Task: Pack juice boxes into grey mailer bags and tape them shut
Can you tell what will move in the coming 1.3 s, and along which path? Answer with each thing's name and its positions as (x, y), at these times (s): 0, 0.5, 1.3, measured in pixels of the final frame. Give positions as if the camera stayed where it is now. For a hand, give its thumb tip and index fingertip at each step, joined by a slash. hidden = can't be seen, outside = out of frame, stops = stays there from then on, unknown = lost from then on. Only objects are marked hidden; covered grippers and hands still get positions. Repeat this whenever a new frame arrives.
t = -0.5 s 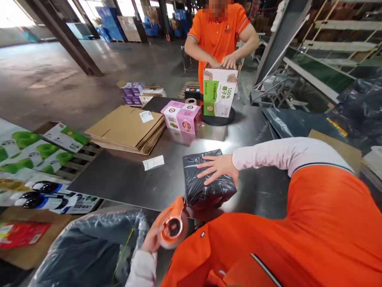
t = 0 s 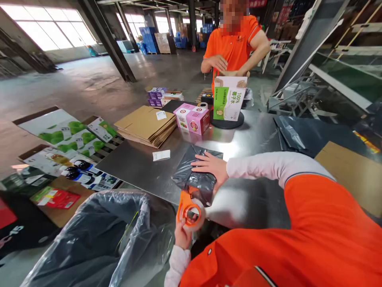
orange tape dispenser with clear tape: (190, 212) (173, 185) (170, 217)
left hand: (185, 214)/(183, 205) (169, 181)/(174, 175) (161, 223)/(165, 213)
right hand: (212, 194)/(190, 169) (185, 192)/(173, 178) (161, 169)/(165, 154)

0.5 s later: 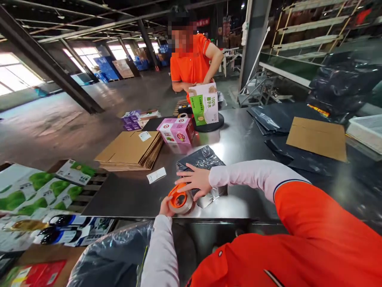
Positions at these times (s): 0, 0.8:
orange tape dispenser with clear tape: (180, 199) (188, 233)
left hand: (175, 197)/(178, 189) (181, 242)/(181, 231)
right hand: (195, 200)/(179, 191) (164, 187)/(164, 171)

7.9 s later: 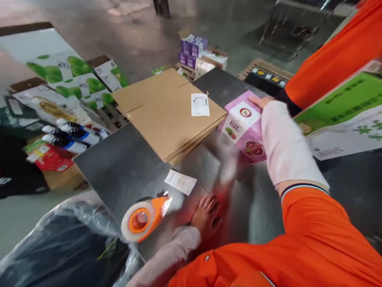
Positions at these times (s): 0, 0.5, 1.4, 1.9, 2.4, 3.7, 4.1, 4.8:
orange tape dispenser with clear tape: (143, 218) (143, 218) (213, 245) outside outside outside outside outside
pink and red juice box: (248, 126) (258, 194) outside outside outside outside outside outside
left hand: (218, 219)/(219, 205) (187, 220)/(182, 209) (202, 262)/(214, 238) outside outside outside/(153, 263) outside/(240, 275) outside
right hand: (249, 94)/(262, 105) (251, 168)/(264, 172) outside outside outside (241, 276)/(237, 261) outside unknown

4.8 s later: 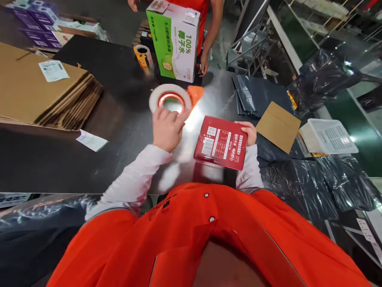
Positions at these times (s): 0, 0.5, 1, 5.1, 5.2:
orange tape dispenser with clear tape: (174, 102) (150, 143) (177, 133) (119, 165) (119, 165)
pink and red juice box: (221, 143) (202, 141) (222, 168) (167, 154) (167, 154)
empty grey mailer bag: hidden hidden hidden (271, 148) (254, 162)
left hand: (182, 123)/(188, 114) (161, 152)/(157, 139) (180, 142)/(181, 132) (260, 192)/(273, 177) (258, 192)/(252, 185)
right hand: (244, 129)/(240, 125) (225, 119)/(222, 116) (256, 172)/(254, 171) unknown

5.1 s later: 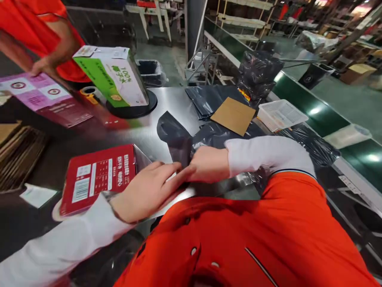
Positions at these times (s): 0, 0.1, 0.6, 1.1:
empty grey mailer bag: (178, 142) (181, 159) (152, 240) outside
left hand: (179, 186)/(189, 168) (183, 187)/(185, 182) outside/(138, 280) unknown

